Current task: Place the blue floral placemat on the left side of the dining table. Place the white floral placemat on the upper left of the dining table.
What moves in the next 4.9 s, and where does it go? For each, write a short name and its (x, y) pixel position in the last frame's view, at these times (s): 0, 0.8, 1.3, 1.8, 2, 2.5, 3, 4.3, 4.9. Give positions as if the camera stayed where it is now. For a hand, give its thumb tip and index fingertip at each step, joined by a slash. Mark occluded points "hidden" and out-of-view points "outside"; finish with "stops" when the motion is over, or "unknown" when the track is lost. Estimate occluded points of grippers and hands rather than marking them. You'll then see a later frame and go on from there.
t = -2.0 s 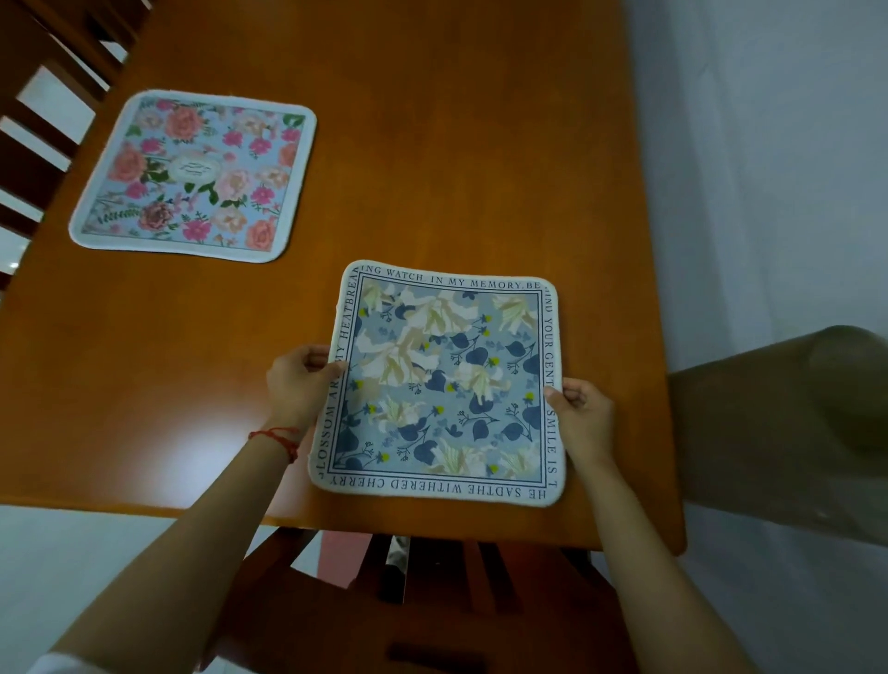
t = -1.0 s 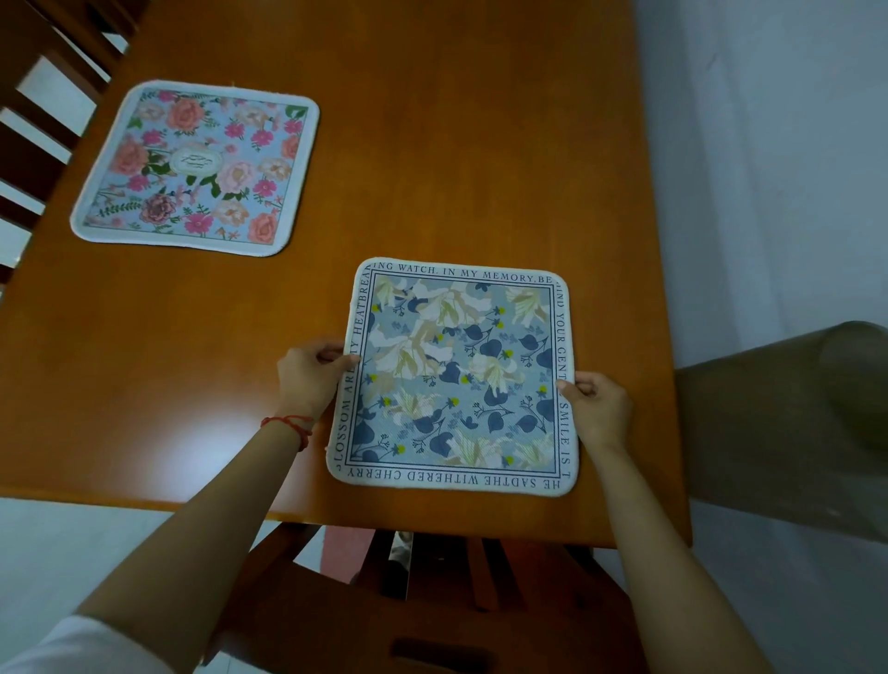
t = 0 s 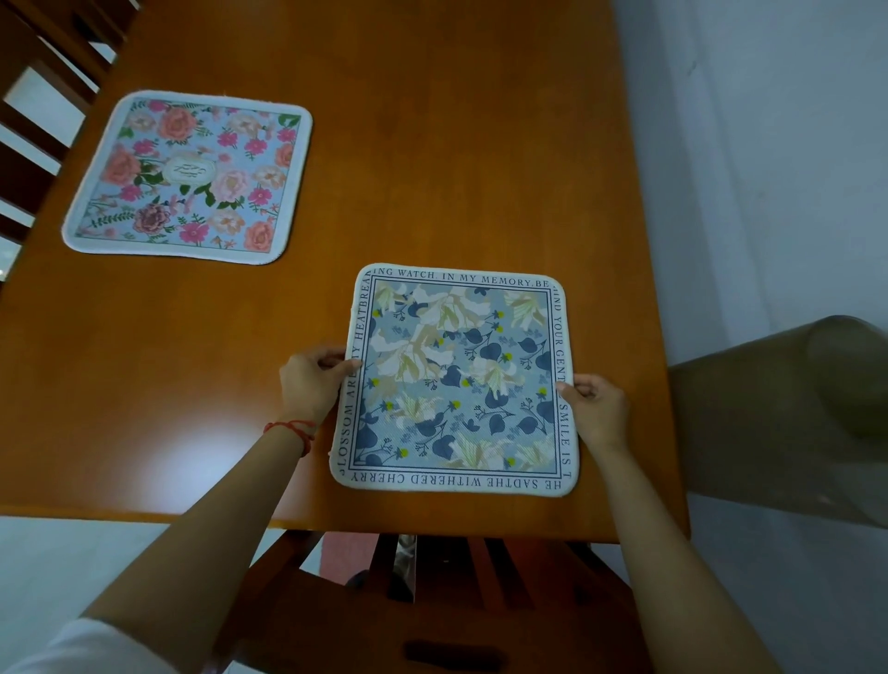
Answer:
left hand: (355, 357)/(348, 349) (361, 387)/(351, 363) (328, 425)/(302, 381) (166, 508)/(127, 475) (52, 569)/(5, 544) outside outside outside outside
right hand: (560, 386)/(565, 380) (524, 395)/(532, 373) (477, 403)/(484, 371) (315, 422)/(319, 380) (196, 454)/(204, 406) outside outside outside outside

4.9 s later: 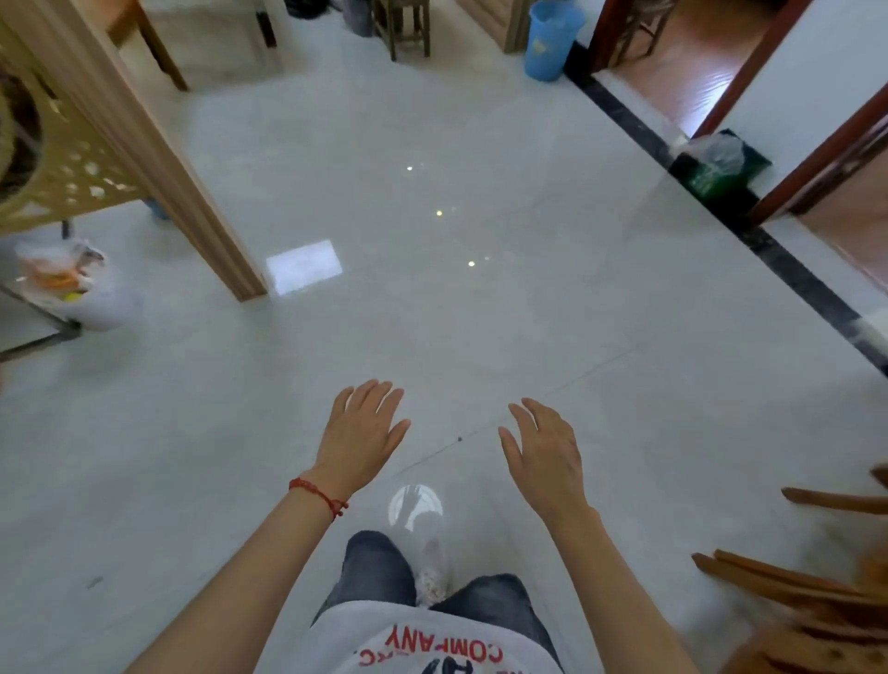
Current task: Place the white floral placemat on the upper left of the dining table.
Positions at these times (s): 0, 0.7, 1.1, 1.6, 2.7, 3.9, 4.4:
left hand: (406, 414)/(391, 405) (577, 266)/(557, 272) (685, 261)/(656, 269) (837, 227)/(793, 236) outside outside outside
right hand: (508, 414)/(510, 418) (666, 315)/(659, 338) (767, 311)/(750, 336) outside outside outside outside

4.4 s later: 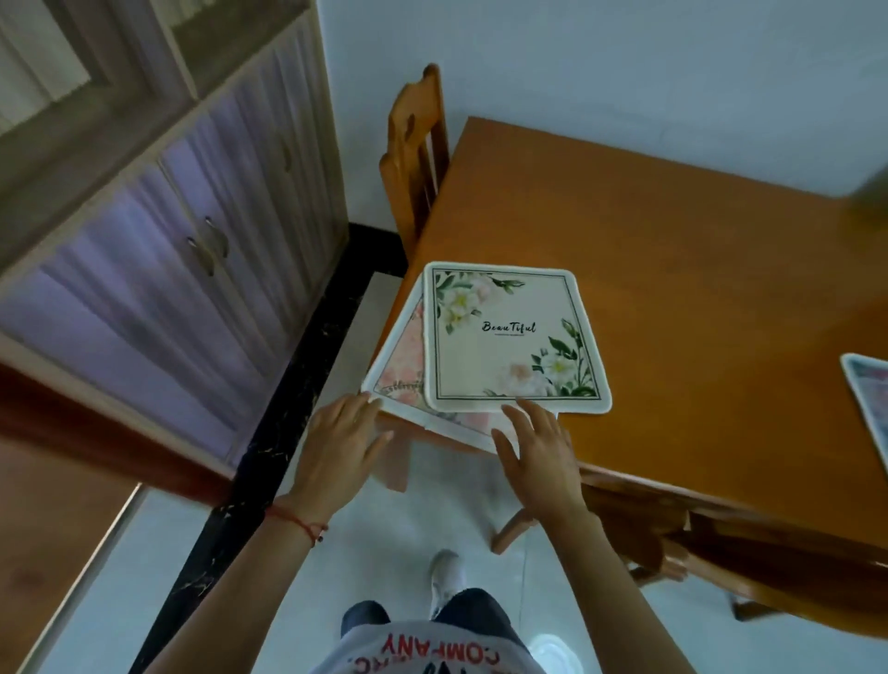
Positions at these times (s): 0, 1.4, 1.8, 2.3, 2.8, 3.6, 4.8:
white floral placemat with 'Beautiful' text: (509, 331) (511, 328) (510, 332) (510, 332) (494, 326) (430, 328) (382, 276)
left hand: (392, 424)/(379, 405) (441, 326)/(439, 312) (438, 323)/(437, 317) (436, 321)/(439, 323) (418, 306)/(421, 304) (338, 318)/(336, 314) (306, 240)/(314, 231)
right hand: (497, 432)/(505, 414) (571, 328)/(582, 319) (580, 332)/(587, 331) (586, 334)/(591, 334) (574, 329)/(579, 330) (516, 322)/(518, 322) (452, 295)/(451, 294)

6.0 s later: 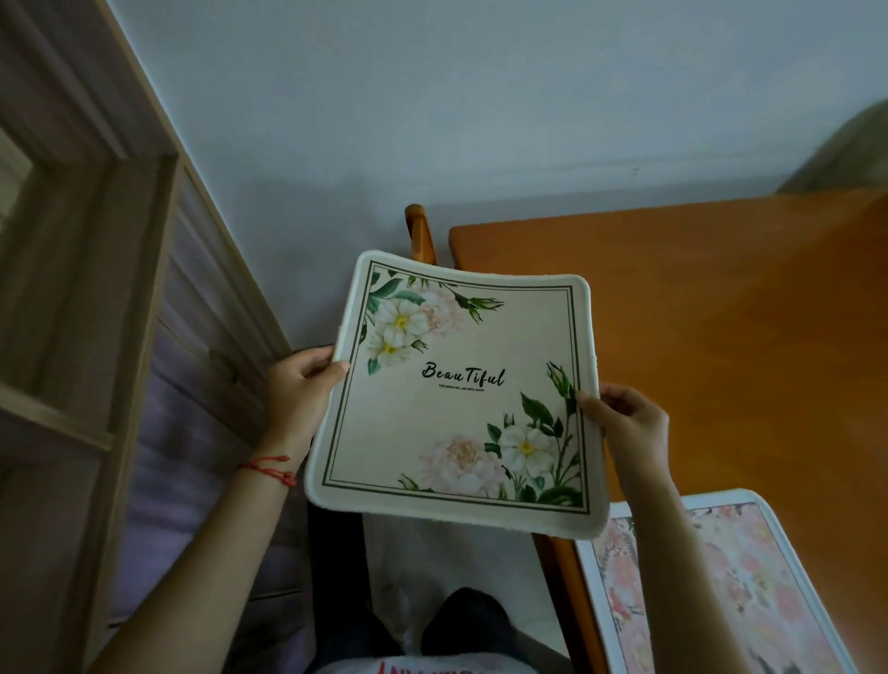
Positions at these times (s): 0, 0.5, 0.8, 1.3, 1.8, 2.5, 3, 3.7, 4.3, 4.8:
white floral placemat with 'Beautiful' text: (463, 381) (478, 315) (510, 301) (555, 311) (564, 333) (564, 365) stops
left hand: (347, 364)/(346, 338) (386, 268)/(387, 253) (434, 230)/(436, 220) (510, 214)/(515, 206) (547, 230)/(551, 227) (554, 264)/(554, 261) stops
right hand: (579, 393)/(586, 390) (579, 315)/(585, 314) (607, 304)/(612, 304) (627, 315)/(636, 316) (614, 338)/(621, 344) (611, 376)/(618, 381) (609, 379)/(615, 388) stops

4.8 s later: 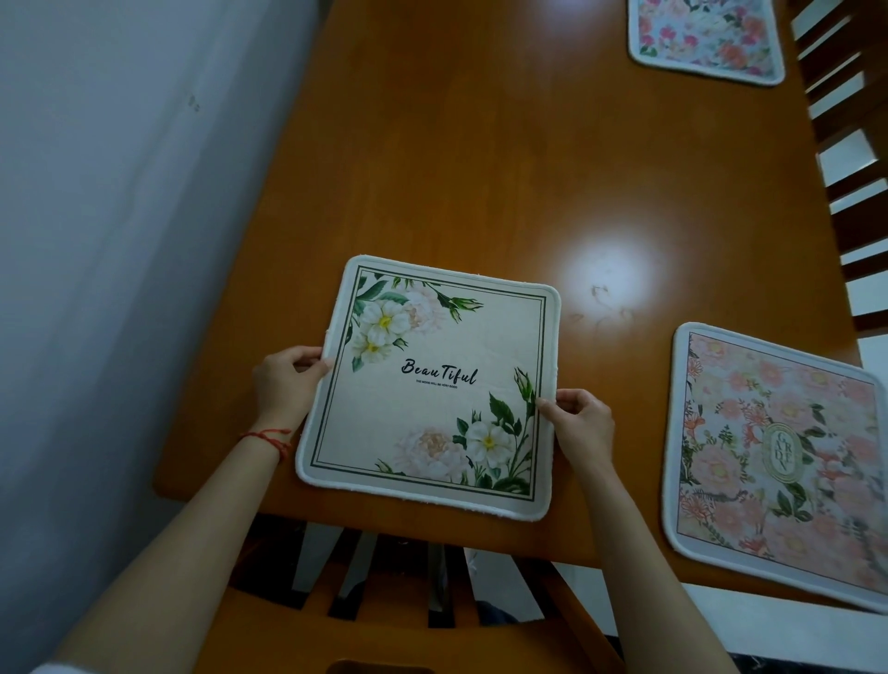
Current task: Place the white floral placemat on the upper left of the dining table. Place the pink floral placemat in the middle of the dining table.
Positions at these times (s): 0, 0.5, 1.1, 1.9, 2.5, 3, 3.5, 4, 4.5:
left hand: (330, 357)/(320, 346) (405, 383)/(399, 352) (613, 478)/(617, 442) outside outside outside outside outside outside/(836, 543)
right hand: (537, 397)/(547, 393) (584, 426)/(595, 412) (743, 584)/(763, 569) outside outside outside outside outside outside

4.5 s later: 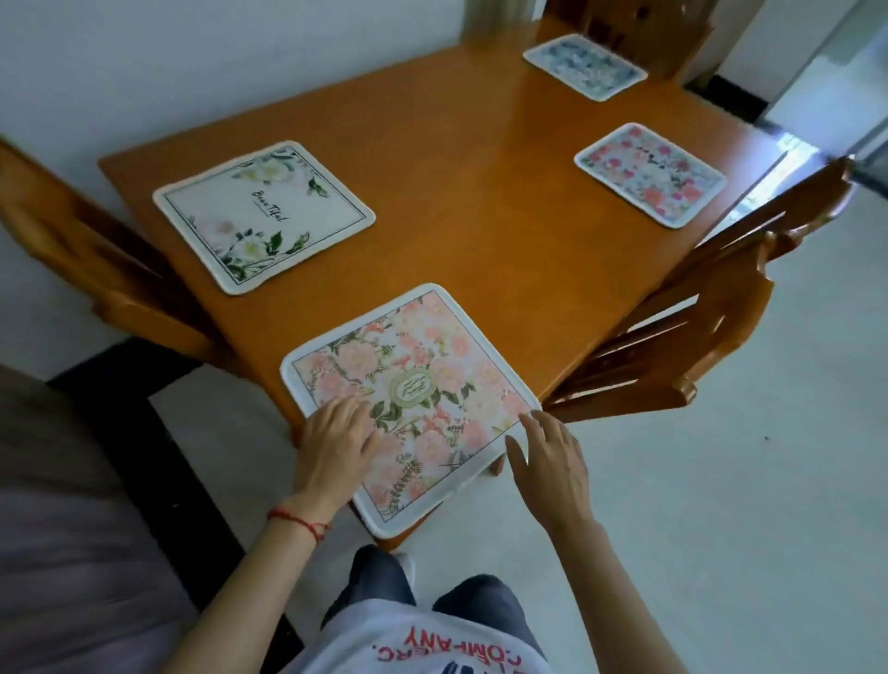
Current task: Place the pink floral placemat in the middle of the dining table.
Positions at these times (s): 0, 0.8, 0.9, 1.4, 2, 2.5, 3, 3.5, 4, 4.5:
pale pink floral placemat: (412, 388) (412, 388) (412, 388) (412, 388) (410, 391) (422, 378) (480, 337) (544, 305) (554, 277) (564, 252)
left hand: (376, 427)/(360, 424) (357, 432)/(333, 445) (361, 427)/(341, 445) (341, 430)/(317, 427) (326, 439)/(311, 439) (340, 419)/(330, 415) (416, 382)/(401, 379) (495, 347)/(479, 345) (507, 309)/(493, 308) (534, 278)/(522, 281)
right hand: (506, 442)/(521, 417) (492, 354)/(489, 340) (492, 355)/(489, 341) (483, 349)/(484, 340) (484, 342)/(483, 338) (496, 334)/(494, 329) (548, 292)/(545, 288) (601, 258)/(596, 253) (609, 238)/(605, 234) (604, 214)/(598, 213)

